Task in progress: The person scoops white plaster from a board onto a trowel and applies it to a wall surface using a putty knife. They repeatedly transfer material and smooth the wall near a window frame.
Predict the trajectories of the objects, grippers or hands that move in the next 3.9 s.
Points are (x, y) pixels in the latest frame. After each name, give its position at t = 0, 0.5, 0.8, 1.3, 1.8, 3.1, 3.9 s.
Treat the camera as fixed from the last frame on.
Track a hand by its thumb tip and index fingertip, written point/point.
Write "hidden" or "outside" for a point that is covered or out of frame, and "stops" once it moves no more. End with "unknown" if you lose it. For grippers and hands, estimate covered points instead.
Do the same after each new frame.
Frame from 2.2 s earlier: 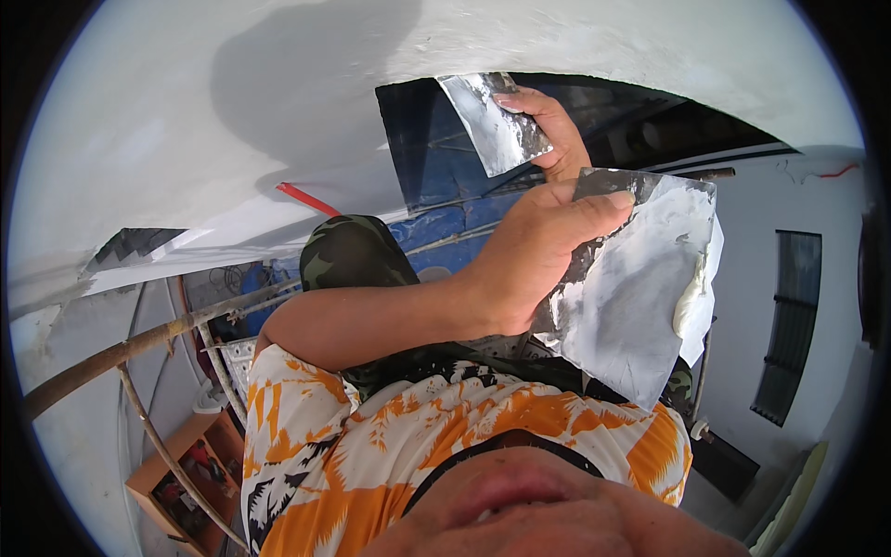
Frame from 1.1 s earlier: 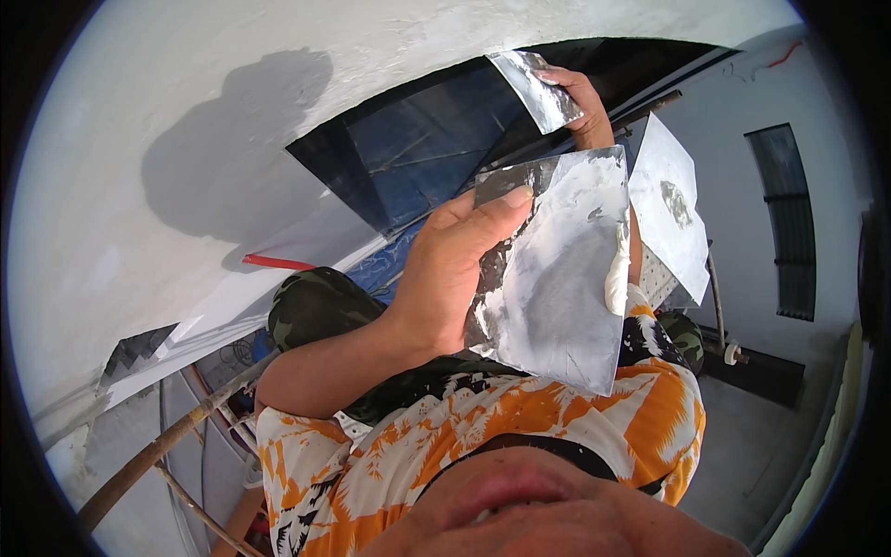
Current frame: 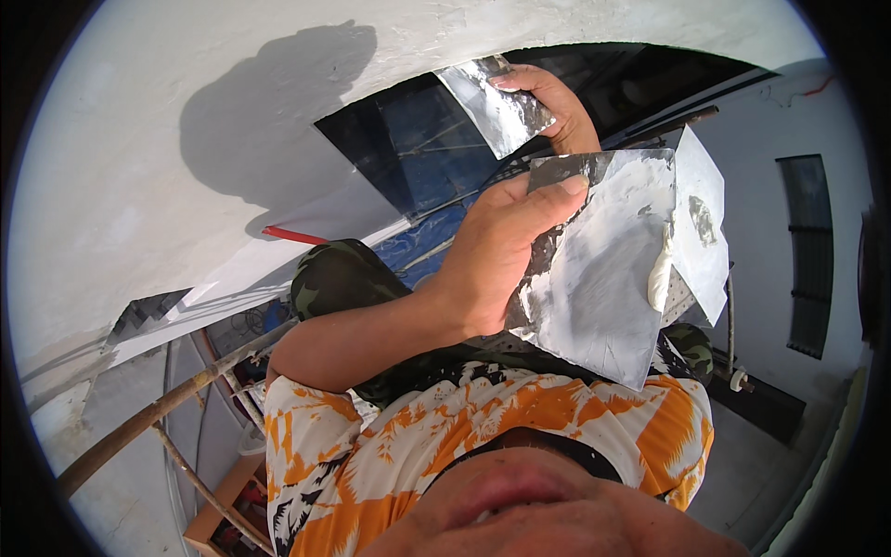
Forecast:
large metal plastering blade: (596, 262) (593, 264) (578, 263) (574, 266) (557, 194) (747, 197) (722, 213)
small metal putty scraper: (496, 104) (499, 98) (433, 115) (430, 184) (673, 236) (747, 244) (714, 268)
left hand: (578, 176)/(600, 193) (570, 172)/(591, 198) (550, 166)/(575, 193) (550, 175)/(579, 186) (496, 48)/(552, 45) (761, 185)/(755, 181) (731, 196)/(727, 194)
right hand: (503, 85)/(490, 81) (503, 77)/(481, 76) (438, 89)/(415, 92) (422, 133)/(407, 136) (659, 221)/(658, 209) (752, 255)/(749, 242) (712, 280)/(723, 264)

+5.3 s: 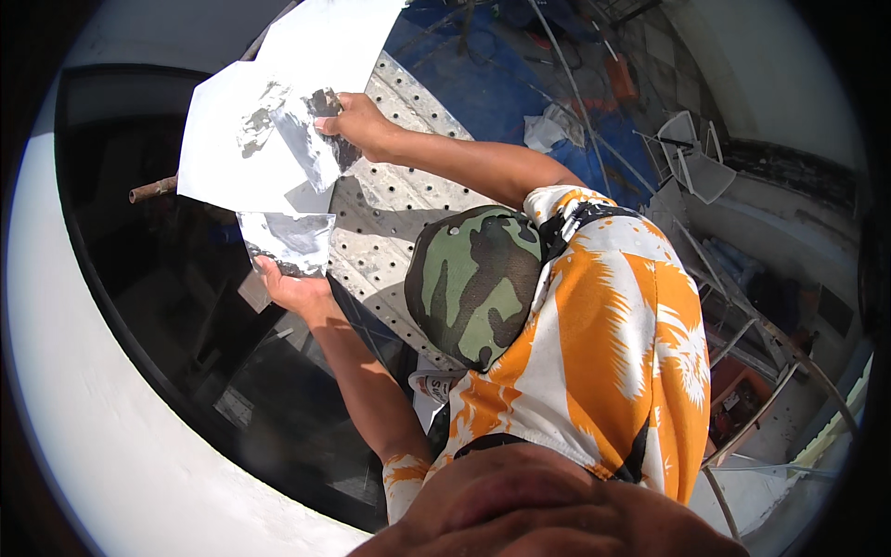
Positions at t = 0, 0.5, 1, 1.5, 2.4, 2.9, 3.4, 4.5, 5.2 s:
large metal plastering blade: (288, 242) (264, 246) (275, 269) (255, 280) (309, 292) (308, 269) (321, 322) (323, 403) (335, 380)
small metal putty scraper: (315, 136) (305, 225) (343, 204) (397, 212) (387, 219) (391, 215) (321, 125) (303, 98) (290, 109)
left hand: (255, 253)/(260, 234) (246, 257)/(253, 241) (256, 271)/(266, 249) (236, 297)/(239, 276) (291, 316)/(292, 291) (295, 295)/(297, 274) (300, 345)/(305, 316) (309, 388)/(323, 395) (300, 381)/(318, 365)
right hand: (314, 130)/(314, 127) (326, 219)/(302, 232) (359, 202)/(328, 205) (409, 211)/(405, 206) (395, 209)/(388, 206) (399, 206)/(391, 201) (331, 119)/(316, 118) (309, 72)/(298, 83) (311, 98)/(295, 104)

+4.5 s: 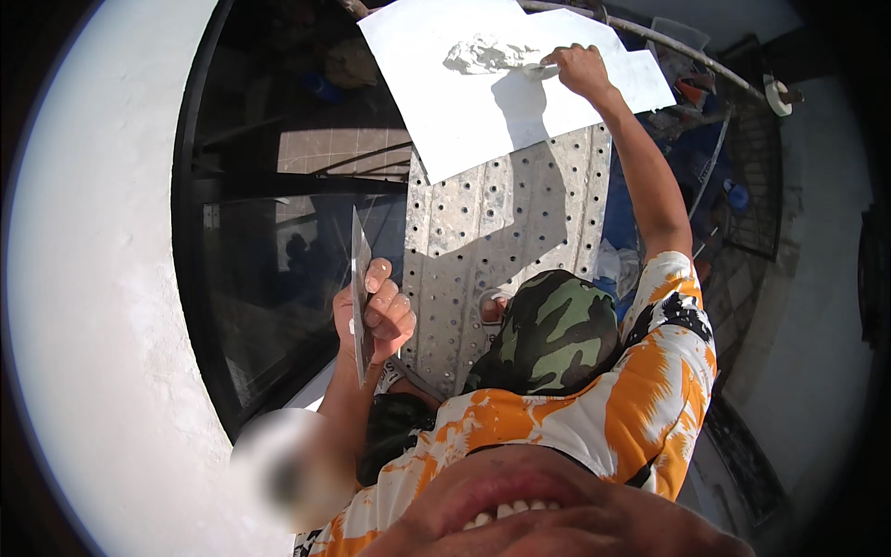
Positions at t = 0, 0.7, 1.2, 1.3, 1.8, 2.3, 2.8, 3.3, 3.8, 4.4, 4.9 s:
large metal plastering blade: (359, 292) (379, 283) (406, 272) (405, 273) (387, 245) (401, 224) (461, 130) (407, 148) (411, 179) (411, 185) (414, 177)
small metal putty scraper: (540, 70) (532, 67) (521, 60) (524, 60) (526, 94) (526, 83) (532, 77) (527, 120) (538, 87) (523, 65) (507, 94)
left hand: (358, 269)/(370, 287) (346, 253)/(378, 258) (366, 237)/(398, 238) (368, 238)/(399, 234) (346, 239)/(365, 217) (364, 220)/(381, 201) (429, 126)/(444, 114) (374, 138)/(390, 121) (375, 171)/(388, 154) (377, 178)/(391, 162) (379, 170)/(394, 153)
right hand: (565, 61)/(548, 57) (554, 80)/(539, 69) (543, 49)/(525, 44) (544, 46)/(526, 44) (532, 99)/(519, 90) (534, 87)/(527, 85) (527, 93)/(518, 67) (547, 128)/(525, 110) (556, 93)/(555, 92) (535, 80)/(527, 72) (516, 95)/(509, 95)

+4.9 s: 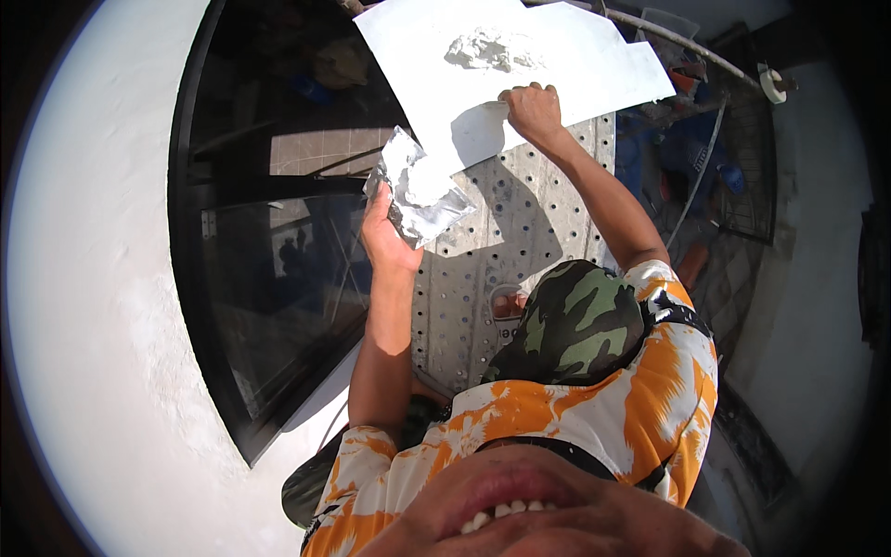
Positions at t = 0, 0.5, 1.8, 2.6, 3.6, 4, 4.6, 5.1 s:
large metal plastering blade: (416, 191) (439, 154) (321, 391) (280, 539) (288, 508) (285, 515) (285, 500) (279, 496)
small metal putty scraper: (507, 97) (513, 80) (250, 10) (244, 475) (306, 478) (276, 457) (287, 514) (287, 483)
left hand: (380, 184)/(395, 166) (404, 153)/(419, 139) (286, 397)/(293, 379) (263, 537)/(263, 526) (275, 521)/(268, 503) (272, 527)/(264, 511) (277, 511)/(285, 502) (274, 510)/(273, 500)
right hand: (516, 99)/(509, 98) (512, 96)/(500, 80) outside/(244, 8) (269, 488)/(261, 469) (296, 480)/(289, 472) (281, 459)/(264, 451) (297, 509)/(288, 518) (290, 480)/(282, 486)

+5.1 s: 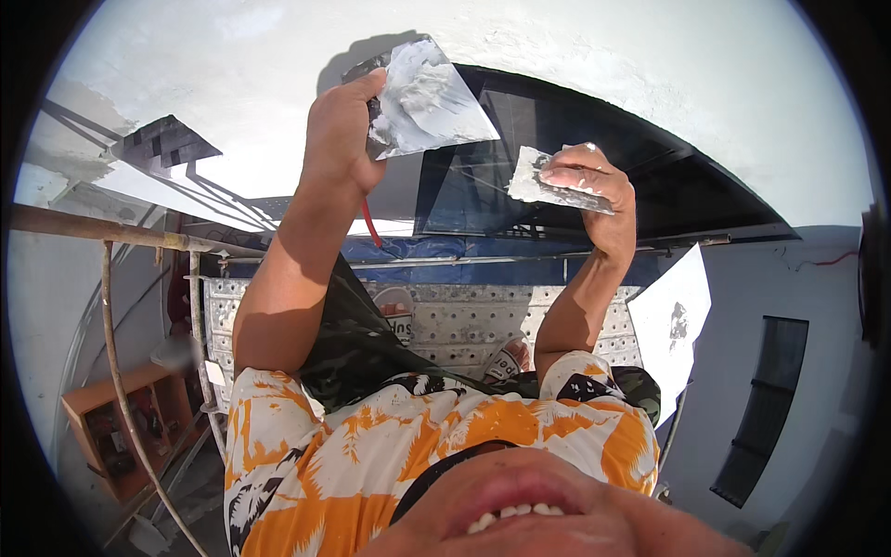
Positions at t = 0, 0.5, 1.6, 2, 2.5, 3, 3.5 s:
large metal plastering blade: (425, 100) (331, 113) (299, 131) (343, 125) (329, 151) (351, 146) (367, 137)
small metal putty scraper: (560, 182) (717, 156) (734, 152) (593, 45) (703, 118) (631, 98) (705, 130)
left hand: (385, 74)/(399, 78) (314, 98)/(327, 81) (274, 102)/(304, 93) (316, 96)/(338, 92) (305, 118)/(332, 110) (332, 112)/(357, 105) (345, 98)/(374, 90)
right hand: (561, 189)/(554, 170) (704, 155)/(711, 151) (718, 150)/(737, 146) (577, 74)/(620, 50) (685, 117)/(708, 113) (612, 112)/(644, 88) (682, 125)/(709, 118)

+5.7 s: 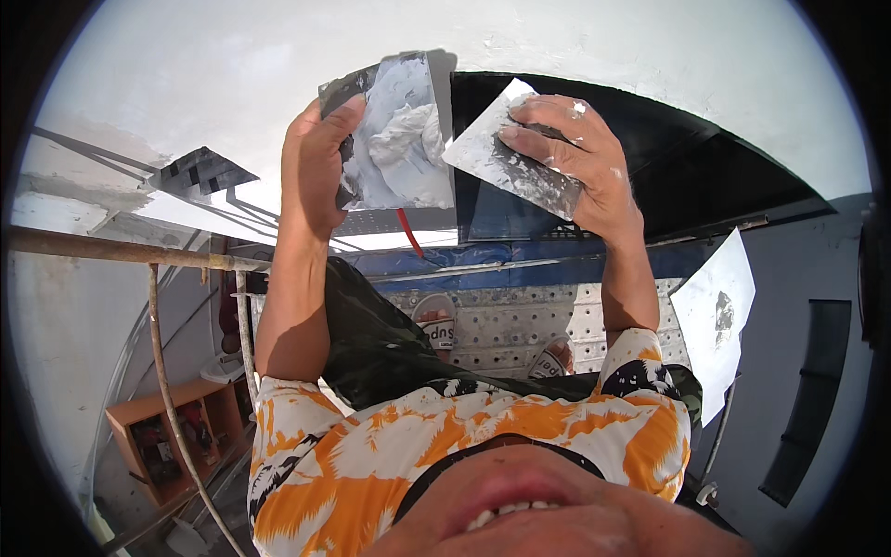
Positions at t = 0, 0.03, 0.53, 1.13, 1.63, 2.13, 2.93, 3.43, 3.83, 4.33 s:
large metal plastering blade: (391, 136) (395, 142) (378, 140) (297, 138) (290, 163) (285, 167) (288, 178) (298, 179) (281, 180) (272, 181)
small metal putty scraper: (518, 149) (502, 155) (451, 183) (523, 65) (451, 35) (528, 21) (564, 66) (405, 76) (565, 35) (551, 79)
left hand: (351, 95)/(371, 95) (363, 97)/(382, 99) (357, 108)/(365, 103) (251, 119)/(269, 102) (247, 143)/(270, 121) (240, 149)/(263, 127) (240, 156)/(263, 137) (245, 157)/(267, 141) (233, 164)/(256, 144) (230, 165)/(253, 144)
right hand: (533, 159)/(509, 135) (527, 166)/(496, 147) (476, 193)/(442, 181) (522, 91)/(537, 52) (448, 69)/(465, 26) (511, 59)/(541, 15) (547, 84)/(571, 52) (413, 98)/(412, 53) (544, 64)/(578, 27) (534, 94)/(561, 64)

